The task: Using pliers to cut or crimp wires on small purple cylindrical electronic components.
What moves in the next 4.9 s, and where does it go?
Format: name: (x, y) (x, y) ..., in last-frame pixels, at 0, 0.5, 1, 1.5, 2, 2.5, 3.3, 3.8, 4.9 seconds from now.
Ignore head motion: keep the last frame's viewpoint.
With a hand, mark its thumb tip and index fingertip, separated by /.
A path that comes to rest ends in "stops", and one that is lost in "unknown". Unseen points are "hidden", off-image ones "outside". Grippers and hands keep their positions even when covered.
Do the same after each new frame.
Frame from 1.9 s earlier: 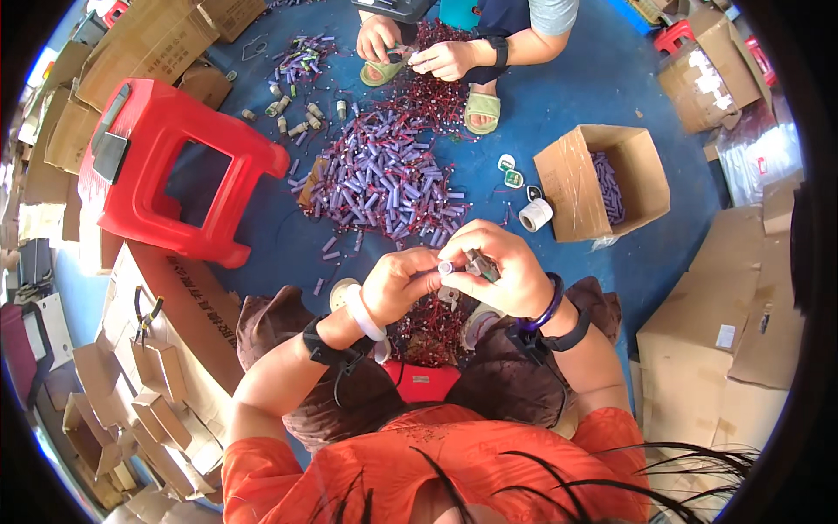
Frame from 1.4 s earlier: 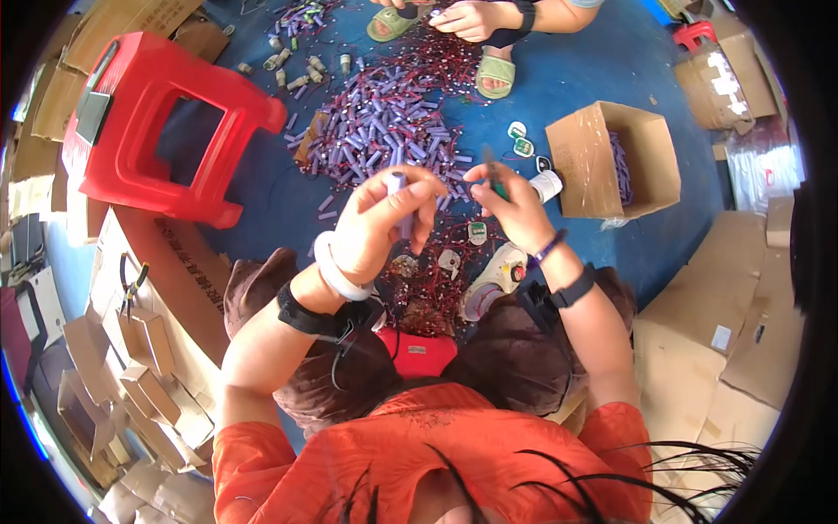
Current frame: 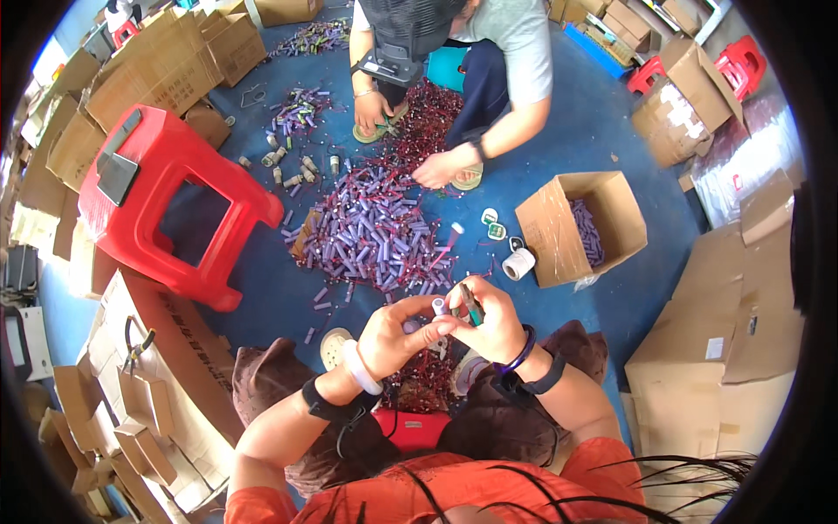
green-handled pliers: (471, 305) (472, 332) (461, 353) (472, 305) (473, 306) (469, 316) (402, 309) (384, 306) (420, 327)
handful of purple cylindrical cells: (429, 314) (428, 300) (426, 330) (419, 300) (420, 307) (420, 316) (331, 292) (311, 280) (403, 340)
left hand: (448, 328)/(442, 304) (431, 296)/(444, 318) (433, 304)/(443, 327) (423, 300)/(431, 297) (435, 313)/(440, 301) (434, 325)/(437, 304) (311, 250)/(347, 259) (297, 253)/(313, 266) (413, 298)/(423, 324)
right hand: (440, 319)/(457, 303) (451, 325)/(463, 317) (453, 339)/(454, 329) (474, 313)/(471, 290) (479, 308)/(472, 285) (467, 327)/(460, 309) (467, 347)/(466, 339) (387, 314)/(395, 309) (436, 316)/(433, 307)

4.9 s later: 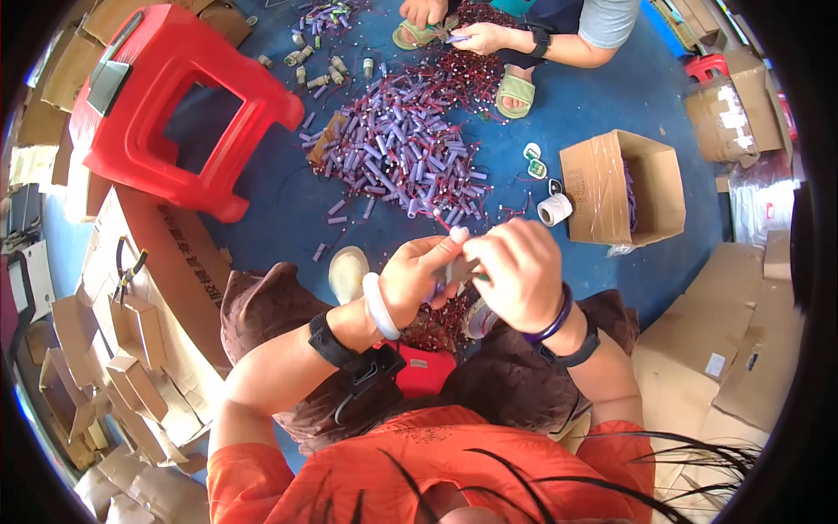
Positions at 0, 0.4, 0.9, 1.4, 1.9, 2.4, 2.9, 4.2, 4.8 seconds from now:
green-handled pliers: (463, 271) (479, 275) (494, 262) (486, 266) (479, 257) (497, 212) (471, 228) (497, 220) (495, 257)
handful of purple cylindrical cells: (439, 282) (437, 245) (440, 257) (445, 261) (436, 261) (438, 256) (445, 265) (449, 261) (442, 255)
left hand: (460, 234)/(465, 266) (459, 251)/(458, 239) (452, 269)/(468, 228) (448, 274)/(471, 235) (446, 272)/(462, 225) (456, 268)/(459, 236) (465, 278)/(469, 262) (475, 280)/(474, 258) (464, 267)/(466, 244)
right hand: (483, 260)/(484, 250) (483, 280)/(484, 259) (497, 269)/(500, 252) (488, 274)/(493, 258) (491, 268)/(487, 249) (484, 215)/(488, 217) (466, 240)/(447, 246) (475, 245)/(473, 241) (496, 264)/(500, 247)

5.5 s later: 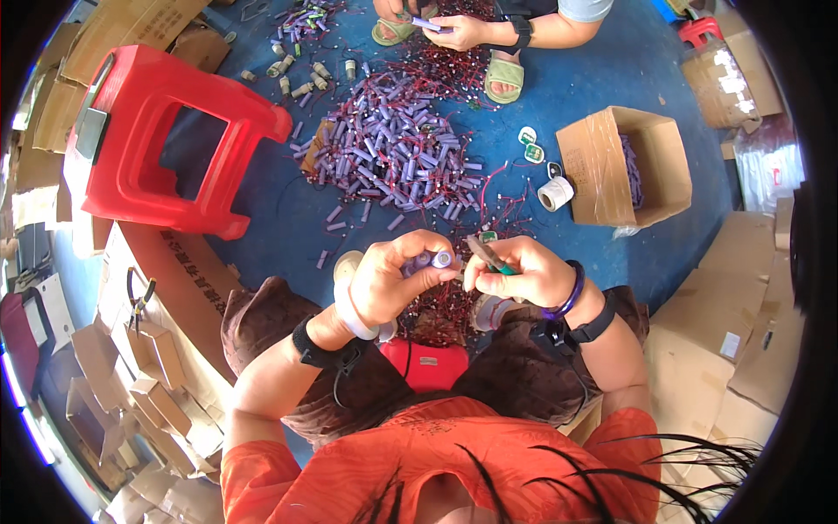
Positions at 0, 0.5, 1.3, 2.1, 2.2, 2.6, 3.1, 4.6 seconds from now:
green-handled pliers: (488, 257) (482, 309) hidden hidden hidden hidden (475, 228) (476, 281)
handful of purple cylindrical cells: (427, 262) (410, 241) (619, 168) hidden hidden hidden hidden hidden
left hand: (448, 277)/(450, 261) (433, 250)/(432, 238) (621, 150)/(612, 155) unknown
right hand: (479, 285)/(472, 287) (497, 320)/(499, 308) (449, 362)/(446, 351) (483, 316)/(475, 302) (488, 292)/(484, 279) (540, 268)/(540, 253) (477, 242)/(483, 239) (477, 311)/(472, 290)

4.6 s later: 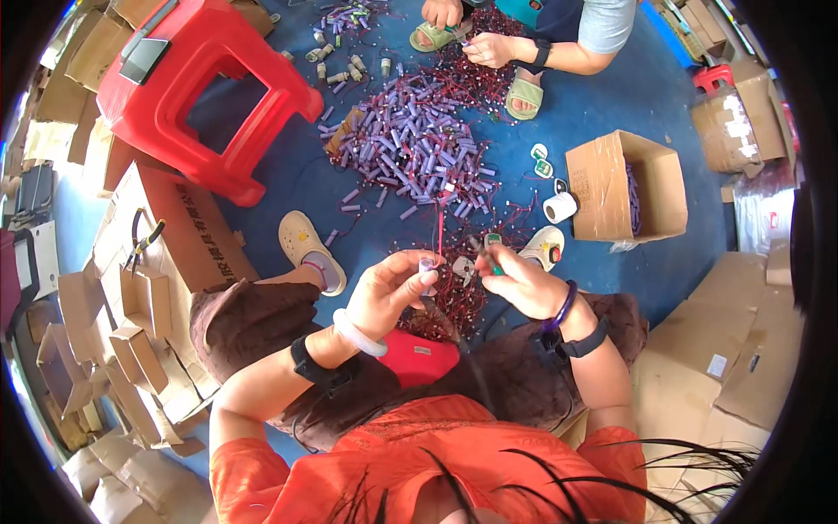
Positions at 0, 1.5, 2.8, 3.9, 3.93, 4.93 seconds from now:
green-handled pliers: (487, 257) (468, 286) (512, 253) (461, 282) (461, 283) (485, 307)
purple cell with red and black wires: (427, 269) (429, 287) (440, 323) (423, 282) (423, 282) hidden
left hand: (430, 276)/(438, 261) (424, 300)/(434, 277) (444, 334)/(456, 319) (430, 293)/(435, 279) (430, 294)/(434, 280) (340, 244)/(336, 243)
right hand: (486, 285)/(482, 267) (475, 291)/(471, 271) (504, 283)/(488, 290) (467, 288)/(473, 274) (466, 289)/(474, 277) (493, 316)/(499, 296)

